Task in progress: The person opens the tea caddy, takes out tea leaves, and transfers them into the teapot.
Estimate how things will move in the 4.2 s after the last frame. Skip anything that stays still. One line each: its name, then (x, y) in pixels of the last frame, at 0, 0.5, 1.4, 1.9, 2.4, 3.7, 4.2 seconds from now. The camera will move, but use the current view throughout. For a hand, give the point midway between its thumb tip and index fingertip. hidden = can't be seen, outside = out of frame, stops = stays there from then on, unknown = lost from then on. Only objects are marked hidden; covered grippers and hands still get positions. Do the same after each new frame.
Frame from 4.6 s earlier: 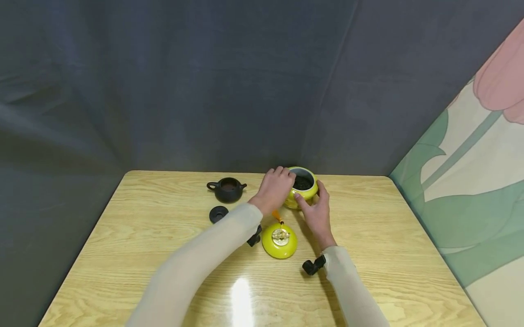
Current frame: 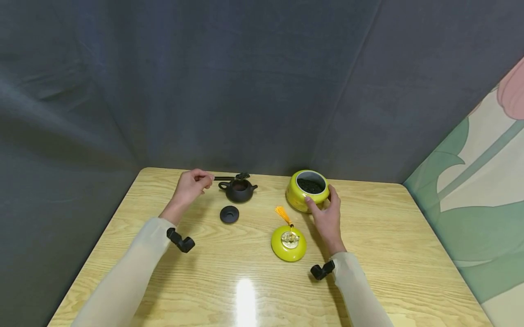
dark tea scoop: (224, 178) (220, 185) (221, 185) (224, 189) (219, 190) (187, 203) (186, 207)
left hand: (218, 178) (214, 184) (221, 186) (226, 193) (223, 192) (182, 208) (182, 213)

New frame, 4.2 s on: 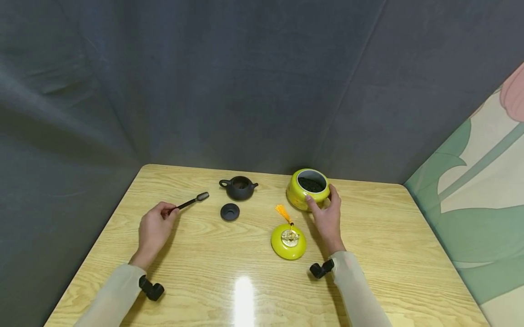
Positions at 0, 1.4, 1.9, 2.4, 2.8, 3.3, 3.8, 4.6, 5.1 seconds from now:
dark tea scoop: (187, 203) (188, 212) (188, 213) (186, 215) (188, 205) stops
left hand: (182, 210) (185, 226) (185, 227) (186, 225) (190, 224) (204, 221) (224, 209) (236, 209) (236, 209)

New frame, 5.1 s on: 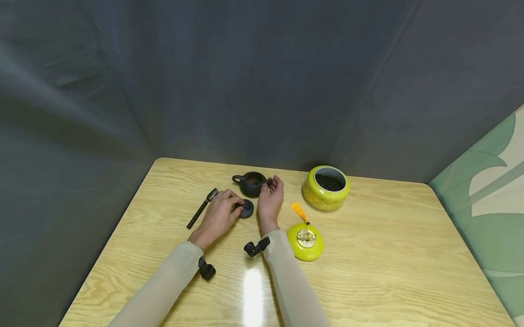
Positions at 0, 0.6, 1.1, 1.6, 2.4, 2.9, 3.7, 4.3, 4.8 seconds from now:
small black teapot lid: (245, 208) (245, 181) (253, 179) stops
left hand: (250, 206) (250, 180) (258, 175) (260, 175) (256, 175) (264, 185) (306, 226) (313, 239) (316, 239)
right hand: (276, 179) (275, 180) (275, 181) (274, 181) (275, 186) (251, 228) (316, 253) (347, 227) (353, 194)

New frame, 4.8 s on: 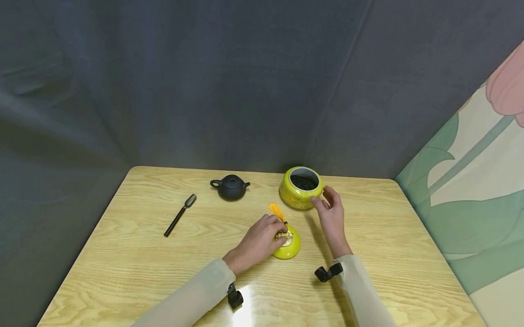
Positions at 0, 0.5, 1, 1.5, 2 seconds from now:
yellow tea caddy lid with tassel: (285, 241) (285, 241) (287, 230) (288, 195) (299, 179)
left hand: (293, 236) (294, 235) (294, 221) (295, 187) (305, 171)
right hand: (326, 192) (320, 183) stops

